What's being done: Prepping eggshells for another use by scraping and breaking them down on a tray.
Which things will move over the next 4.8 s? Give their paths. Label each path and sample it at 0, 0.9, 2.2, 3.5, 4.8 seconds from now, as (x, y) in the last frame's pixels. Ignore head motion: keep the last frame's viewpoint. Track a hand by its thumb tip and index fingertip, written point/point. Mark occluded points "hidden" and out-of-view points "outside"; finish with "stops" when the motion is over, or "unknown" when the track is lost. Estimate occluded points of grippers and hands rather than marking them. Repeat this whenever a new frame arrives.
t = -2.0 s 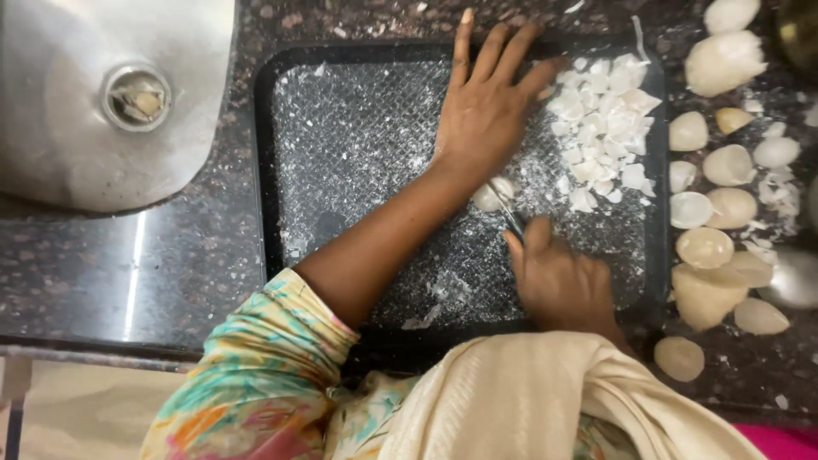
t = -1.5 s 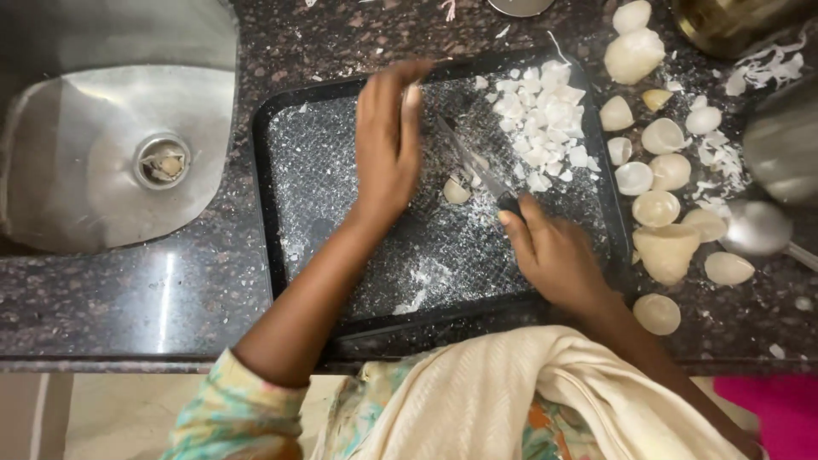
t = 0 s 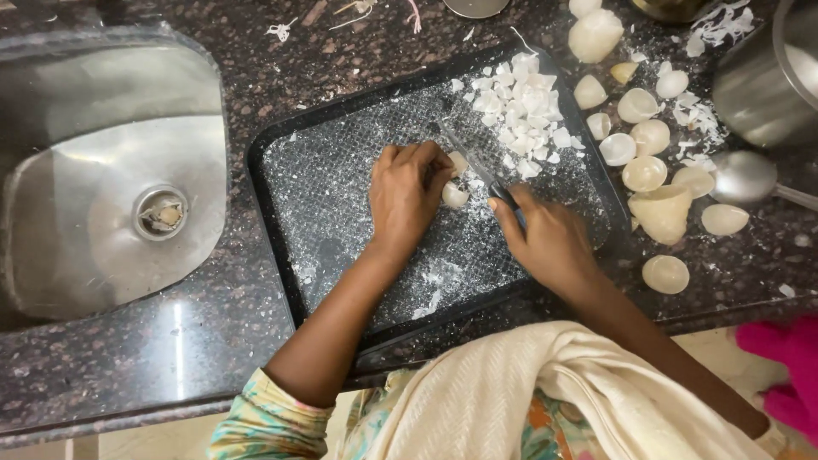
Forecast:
kitchen knife with dark handle: (484, 171) (487, 187) (527, 177) (448, 214) (451, 213)
small cream shell piece: (454, 195) (454, 195) (450, 200) (430, 214) (430, 214)
small off-white shell fragment: (456, 162) (466, 169) (483, 146) (465, 165) (465, 165)
left hand: (450, 168)/(442, 165) (528, 70)/(520, 17) (456, 212)/(449, 188) (406, 186)/(405, 196) (448, 102)/(436, 58)
right hand: (495, 206)/(511, 200) (497, 213)/(523, 220) (540, 206)/(563, 206) (465, 240)/(492, 238) (462, 237)/(494, 241)

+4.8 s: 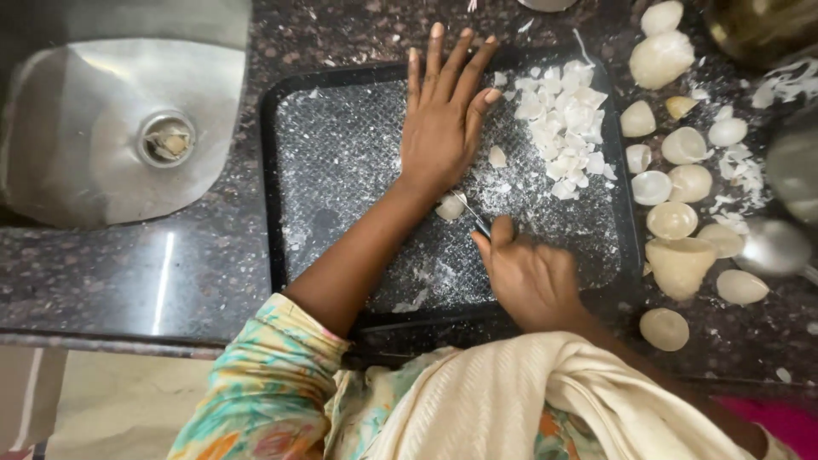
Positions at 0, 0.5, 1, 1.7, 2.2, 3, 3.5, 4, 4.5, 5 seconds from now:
kitchen knife with dark handle: (469, 211) (474, 201) (475, 202) (468, 206) (475, 213) (482, 216) (483, 216) (490, 219) (535, 194) (499, 220)
small cream shell piece: (450, 207) (454, 207) (460, 202) (463, 200) (465, 200) (469, 207) (469, 207) (469, 207) (448, 200) (448, 193)
left hand: (494, 92)/(491, 40) (445, 224)/(435, 211) (450, 214)/(440, 203) (450, 208)/(439, 208) (447, 209)/(439, 207) (535, 122)/(527, 76) (524, 113)/(533, 66) (512, 98)/(525, 54) (451, 227)/(466, 194) (472, 226)/(435, 200)
right hand: (475, 237)/(506, 248) (490, 234)/(508, 227) (490, 236)/(507, 223) (482, 240)/(506, 250) (488, 249)/(519, 257) (488, 247)/(519, 249) (493, 247)/(525, 251) (504, 252)/(531, 251) (546, 239)/(555, 231) (511, 254)/(530, 237)

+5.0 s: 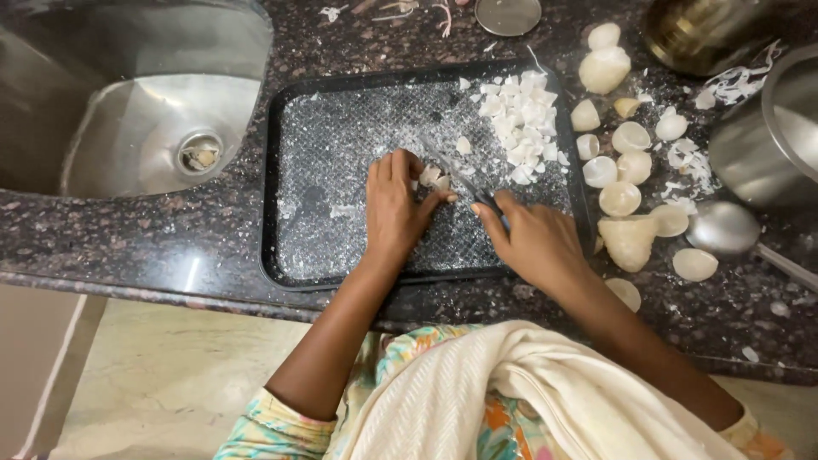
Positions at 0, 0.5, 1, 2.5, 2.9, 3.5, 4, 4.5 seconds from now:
kitchen knife with dark handle: (470, 187) (463, 184) (463, 189) (455, 181) (483, 163) (555, 169) (583, 193) (587, 195)
small cream shell piece: (435, 179) (440, 178) (441, 183) (440, 180) (442, 179) (480, 158) (527, 127) hidden
left hand: (450, 194)/(417, 169) (439, 186)/(421, 170) (440, 181)/(421, 168) (443, 180)/(429, 171) (442, 181)/(430, 167) (476, 159)/(467, 146) (526, 119)/(531, 103) (543, 117)/(551, 109)
right hand: (479, 211)/(498, 204) (471, 207)/(494, 207) (470, 210)/(493, 218) (461, 204)/(488, 219) (493, 182)/(503, 216) (559, 205)/(547, 236) (586, 230)/(574, 254) (592, 230)/(600, 239)

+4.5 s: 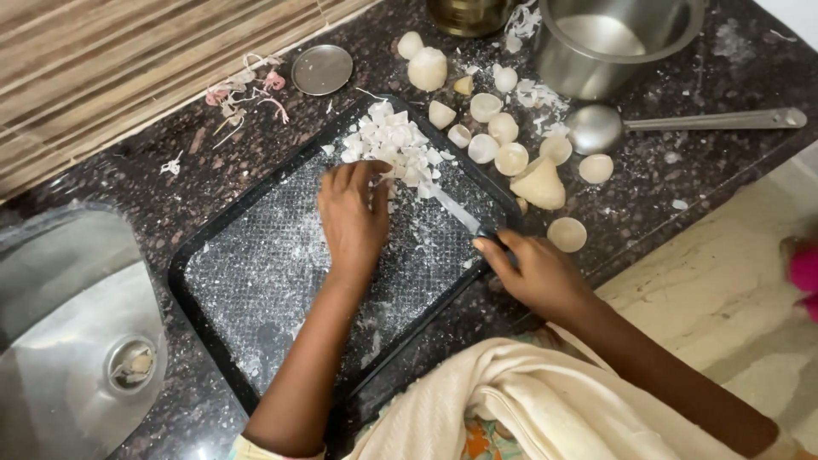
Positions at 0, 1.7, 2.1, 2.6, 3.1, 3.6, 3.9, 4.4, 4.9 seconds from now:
kitchen knife with dark handle: (463, 215) (813, 338) (693, 290) (441, 315) (403, 319) (445, 269) (415, 327) (396, 333) (388, 337)
small yellow shell piece: (463, 86) hidden (364, 302) (356, 311) (371, 313) (366, 331) (378, 322) (375, 324) (368, 335)
right hand: (483, 246)/(499, 239) outside/(772, 384) (707, 340)/(672, 343) (463, 340)/(466, 307) (431, 340)/(429, 310) (465, 295)/(479, 279) (442, 348)/(447, 319) (421, 355)/(433, 335) (417, 358)/(440, 343)

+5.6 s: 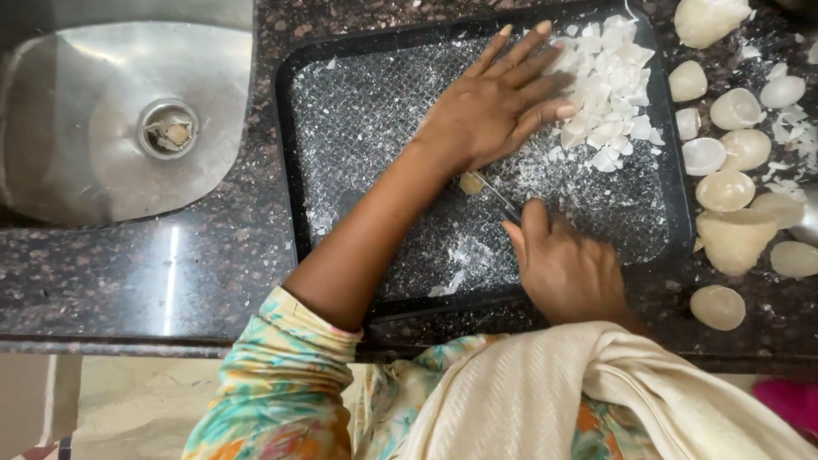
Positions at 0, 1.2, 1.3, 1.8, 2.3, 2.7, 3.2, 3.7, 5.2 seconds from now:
kitchen knife with dark handle: (493, 192) (506, 177) (533, 165) (518, 175) (506, 185) (501, 183) (499, 181) (502, 184) (630, 159)
small yellow shell piece: (472, 183) (472, 183) (472, 183) (473, 179) (481, 175) (475, 175) (590, 84) stops
left hand: (565, 122)/(567, 83) (486, 6)/outside (434, 58)/(448, 34) (484, 190)/(467, 170) (491, 186)/(467, 172) (464, 159)/(464, 163) (548, 63)/(538, 10) (540, 68)/(541, 14) (480, 223)/(468, 186)
right hand: (504, 228)/(537, 234) (535, 219)/(550, 210) (550, 213)/(560, 203) (536, 215)/(550, 207) (521, 219)/(543, 218) (514, 220)/(543, 229) (506, 214)/(542, 220) (509, 217)/(542, 225) (631, 181)/(652, 174)

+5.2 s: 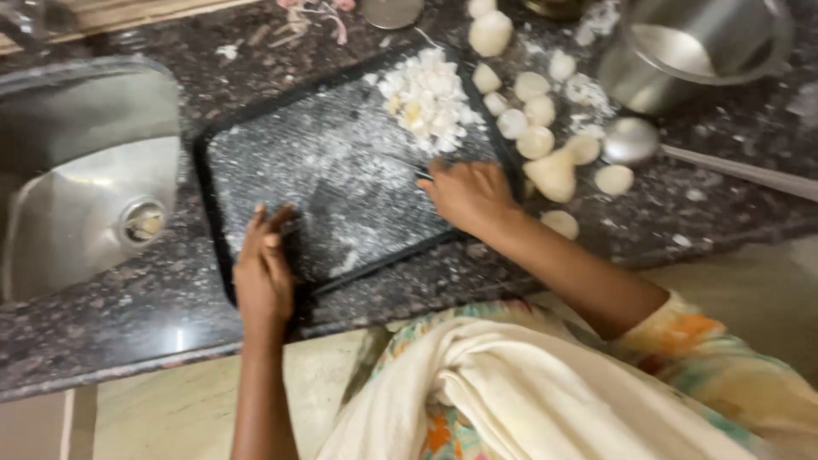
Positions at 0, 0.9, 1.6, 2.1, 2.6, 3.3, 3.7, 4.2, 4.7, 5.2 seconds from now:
kitchen knife with dark handle: (415, 169) (326, 223) (325, 213) (314, 198) (368, 151) (390, 174) (384, 196) (386, 204) (388, 189) (387, 221)
left hand: (269, 232)/(285, 211) (243, 241)/(226, 201) (259, 231)/(224, 198) (259, 237)/(221, 193) (261, 241)/(221, 195) (260, 254)/(239, 200) (268, 252)/(248, 203) stops
right hand: (418, 185)/(440, 176) (371, 231)/(386, 219) (354, 225)/(375, 225) (347, 215)/(366, 204) (368, 197)/(393, 190) (391, 215)/(422, 206) (391, 229)/(424, 222) (396, 232)/(419, 216) (402, 212)/(436, 204) (411, 236)/(442, 228)

